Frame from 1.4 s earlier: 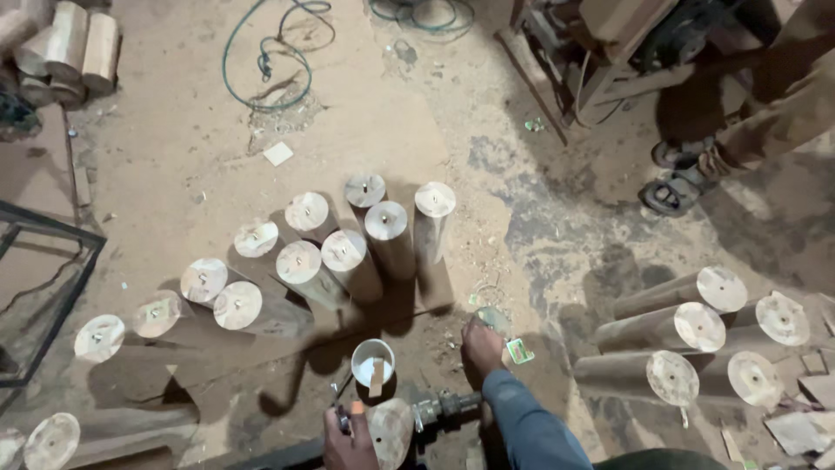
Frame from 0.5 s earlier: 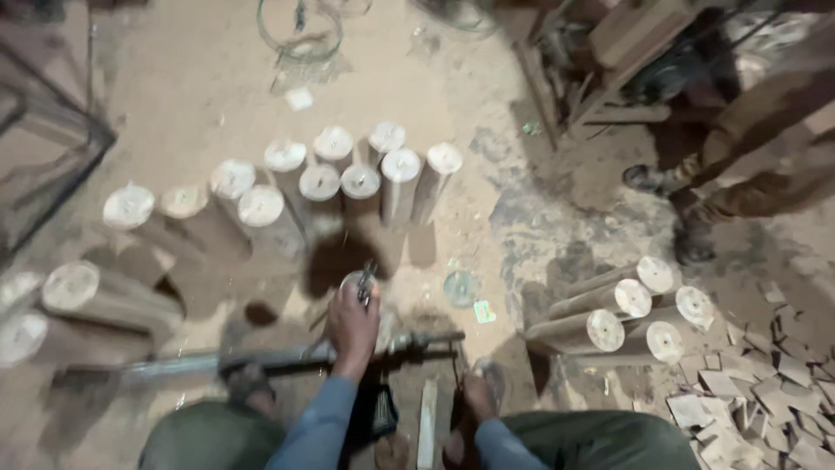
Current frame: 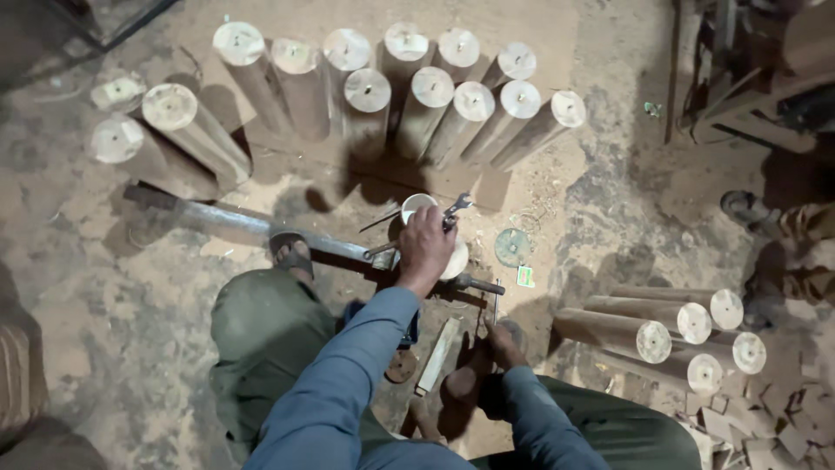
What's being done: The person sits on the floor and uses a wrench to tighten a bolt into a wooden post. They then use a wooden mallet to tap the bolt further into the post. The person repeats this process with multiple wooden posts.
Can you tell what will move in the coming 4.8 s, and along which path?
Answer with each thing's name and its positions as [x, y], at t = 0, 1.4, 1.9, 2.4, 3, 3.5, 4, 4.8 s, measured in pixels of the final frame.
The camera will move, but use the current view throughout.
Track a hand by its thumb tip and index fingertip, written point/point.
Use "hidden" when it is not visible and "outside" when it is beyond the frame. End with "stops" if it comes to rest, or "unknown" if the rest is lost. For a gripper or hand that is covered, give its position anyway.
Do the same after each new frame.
pair of steel wrenches: [441, 222] [374, 233] [390, 237] [399, 250] [474, 285] [481, 287] [477, 284] [476, 269]
metal bolt: hidden hidden hidden hidden [534, 295] [526, 303] [517, 298] [507, 290]
left hand: [456, 227]/[439, 215] [378, 204]/[394, 195] [402, 209]/[412, 203] [408, 218]/[418, 221] [493, 253]/[496, 270] [500, 265]/[504, 274] [496, 262]/[498, 269] [497, 267]/[493, 273]
right hand: [483, 311]/[479, 326] [391, 320]/[394, 308] [392, 318]/[391, 313] [401, 320]/[402, 319] [544, 310]/[545, 282] [534, 309]/[542, 314] [529, 307]/[533, 310] [510, 300]/[512, 295]

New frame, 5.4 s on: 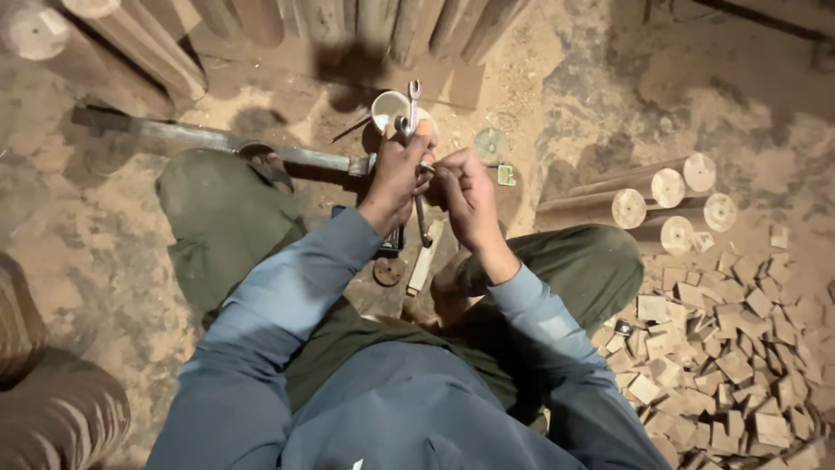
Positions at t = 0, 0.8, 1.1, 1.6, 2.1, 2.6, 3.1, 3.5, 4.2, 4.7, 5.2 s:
pair of steel wrenches: [411, 154] [410, 151] [415, 163] [420, 164] [417, 167] [418, 168] [418, 164] [417, 163] [404, 142] [431, 151] [433, 154]
metal bolt: [429, 168] [426, 187] [458, 166] [451, 166] [445, 164] [444, 166] [446, 167] [449, 173] [465, 163] [467, 170] [466, 172]
left hand: [427, 141]/[429, 148] [423, 133]/[432, 150] [422, 146]/[427, 131] [431, 152]/[438, 133] [439, 147]/[435, 136] [441, 149]/[439, 138] [441, 145]/[439, 138] [439, 147]/[442, 143] [429, 133]/[430, 140] [467, 178]/[464, 162] [467, 179]/[463, 165]
right hand: [437, 177]/[436, 179] [440, 188]/[438, 188] [458, 174]/[456, 165] [448, 173]/[450, 162] [453, 173]/[450, 167] [453, 173]/[452, 170] [454, 167]/[455, 171] [449, 177]/[457, 159] [471, 165]/[464, 176] [476, 173]/[465, 182] [470, 176]/[473, 169]

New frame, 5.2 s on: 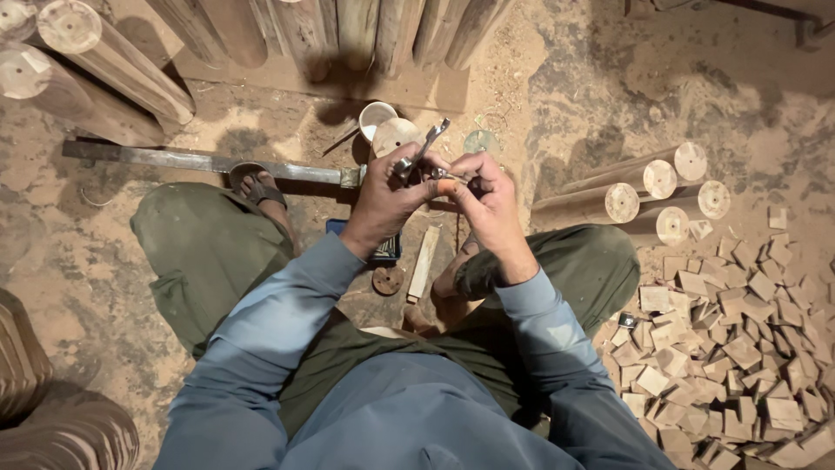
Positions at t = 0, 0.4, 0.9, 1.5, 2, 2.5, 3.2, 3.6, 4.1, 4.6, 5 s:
pair of steel wrenches: [412, 162] [408, 158] [408, 153] [410, 164] [415, 187] [403, 185] [357, 162] [378, 139] [392, 137] [232, 103] [222, 91]
metal bolt: [447, 176] [442, 173] [448, 173] [451, 181] [451, 199] [441, 199] [424, 142] [416, 141] [416, 139] [419, 116] [382, 146]
left hand: [449, 184]/[443, 170] [446, 180]/[439, 165] [444, 184]/[436, 161] [447, 193]/[445, 175] [452, 217]/[447, 196] [442, 215]/[434, 195] [368, 131]/[368, 140] [400, 154]/[389, 146] [405, 152]/[401, 142] [231, 76]/[247, 111] [234, 89]/[242, 95]
right hand: [452, 180]/[456, 172] [453, 179]/[450, 176] [446, 186]/[458, 172] [455, 186]/[450, 180] [457, 194]/[449, 202] [448, 195]/[445, 201] [420, 146]/[423, 131] [419, 146]/[419, 136] [414, 147]/[418, 135] [422, 114]/[423, 111] [387, 146]/[385, 143]

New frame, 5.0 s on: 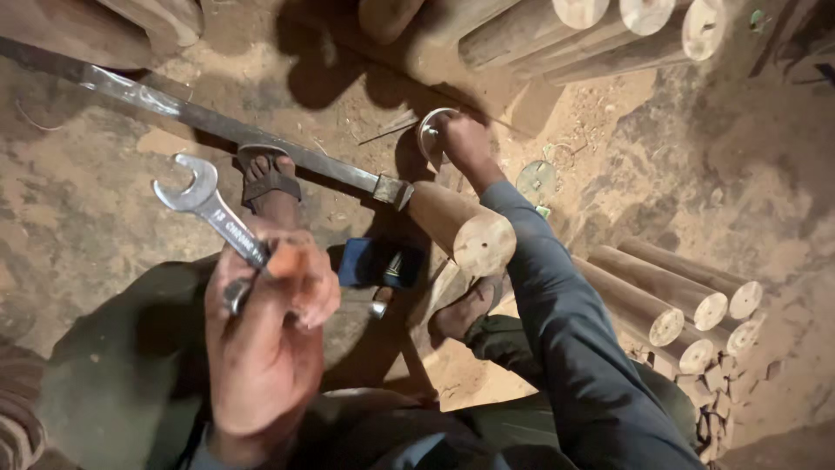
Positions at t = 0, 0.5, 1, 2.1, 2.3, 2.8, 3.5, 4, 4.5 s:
pair of steel wrenches: [254, 255] [258, 244] [350, 281] [472, 211] [475, 210] [467, 203] [482, 222] [489, 232] [488, 221]
metal bolt: [433, 129] [436, 124] [496, 144] [524, 284] [526, 278] [508, 261] [525, 285] [509, 249] [507, 234]
flat wooden stick: [441, 290] [441, 290] [441, 290] [441, 290] [441, 290] [441, 290] [441, 290] [441, 290] [449, 271]
left hand: [281, 258]/[293, 259] [287, 256]/[278, 233] [401, 271]/[386, 267] [483, 227]/[488, 215] [484, 227]/[490, 218] [477, 214]/[483, 208] [488, 239]/[497, 221] [499, 258]/[501, 228] [505, 244]/[498, 226]
right hand: [441, 134]/[438, 126] [444, 135]/[443, 125] [512, 151]/[511, 145] [535, 284]/[541, 283] [537, 283]/[541, 286] [524, 270]/[517, 266] [525, 288]/[533, 276] [523, 258]/[542, 242] [429, 278]/[458, 271]

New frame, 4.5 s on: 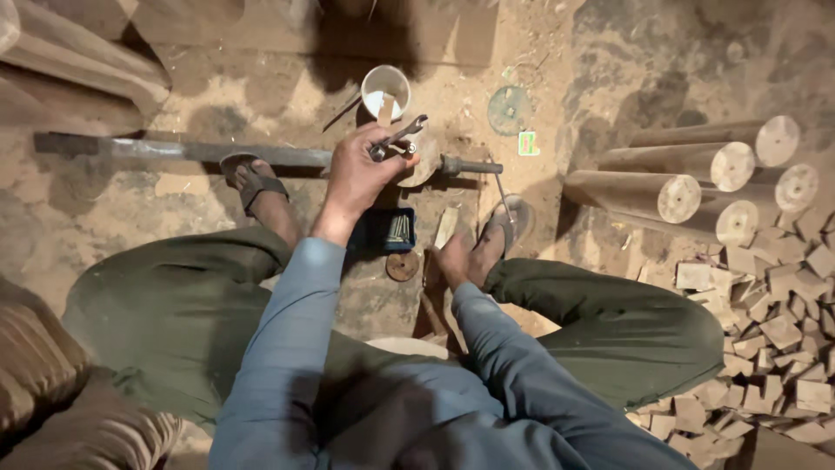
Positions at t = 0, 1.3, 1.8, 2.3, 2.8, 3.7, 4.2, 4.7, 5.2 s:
pair of steel wrenches: [389, 142] [402, 136] [403, 147] [394, 143] [371, 156] [388, 144] [390, 125] [366, 171] [355, 147]
metal bolt: [410, 148] [425, 149] [425, 161] [418, 160] [418, 160] [417, 172] [419, 159] [399, 171] [399, 171]
flat wooden stick: [445, 232] [497, 189] [459, 181] [520, 180] [509, 216] [449, 185] [584, 147] [758, 184] [677, 115]
left hand: [413, 158]/[403, 144] [424, 170]/[414, 153] [425, 173]/[416, 154] [420, 175]/[414, 150] [427, 180]/[358, 90] [421, 170]/[411, 154] [417, 167]/[413, 150] [361, 140]/[376, 141] [358, 124]/[369, 142]
right hand: [429, 245]/[457, 231] [463, 253]/[500, 204] [451, 245]/[479, 192] [488, 213]/[526, 171] [483, 262]/[500, 224] [472, 261]/[501, 214] [527, 268]/[559, 229] [559, 283]/[595, 236] [562, 240]/[596, 203]

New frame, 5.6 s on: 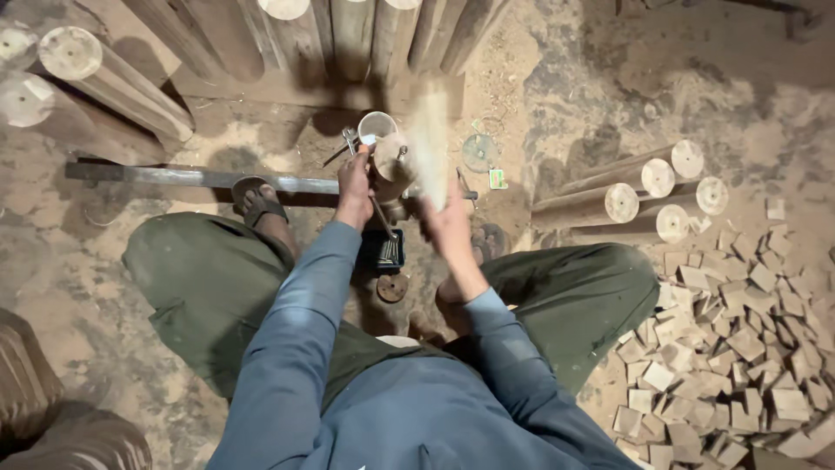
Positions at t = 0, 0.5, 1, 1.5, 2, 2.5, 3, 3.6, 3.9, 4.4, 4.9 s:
pair of steel wrenches: [363, 176] [363, 173] [361, 172] [353, 161] [357, 162] [354, 156] [359, 168] stops
flat wooden stick: [432, 150] [516, 138] [436, 144] [412, 162] [479, 125] [564, 126] [599, 229] [437, 151] [442, 162] [467, 151] [463, 198]
right hand: [425, 198]/[439, 176] [465, 185]/[472, 176] [429, 196]/[443, 177] [422, 203]/[436, 179] [465, 186]/[504, 171] [476, 203]/[492, 177] [487, 204]/[490, 189] [419, 197]/[431, 187] [419, 198]/[430, 189] [439, 199]/[452, 188] [423, 207]/[436, 194]

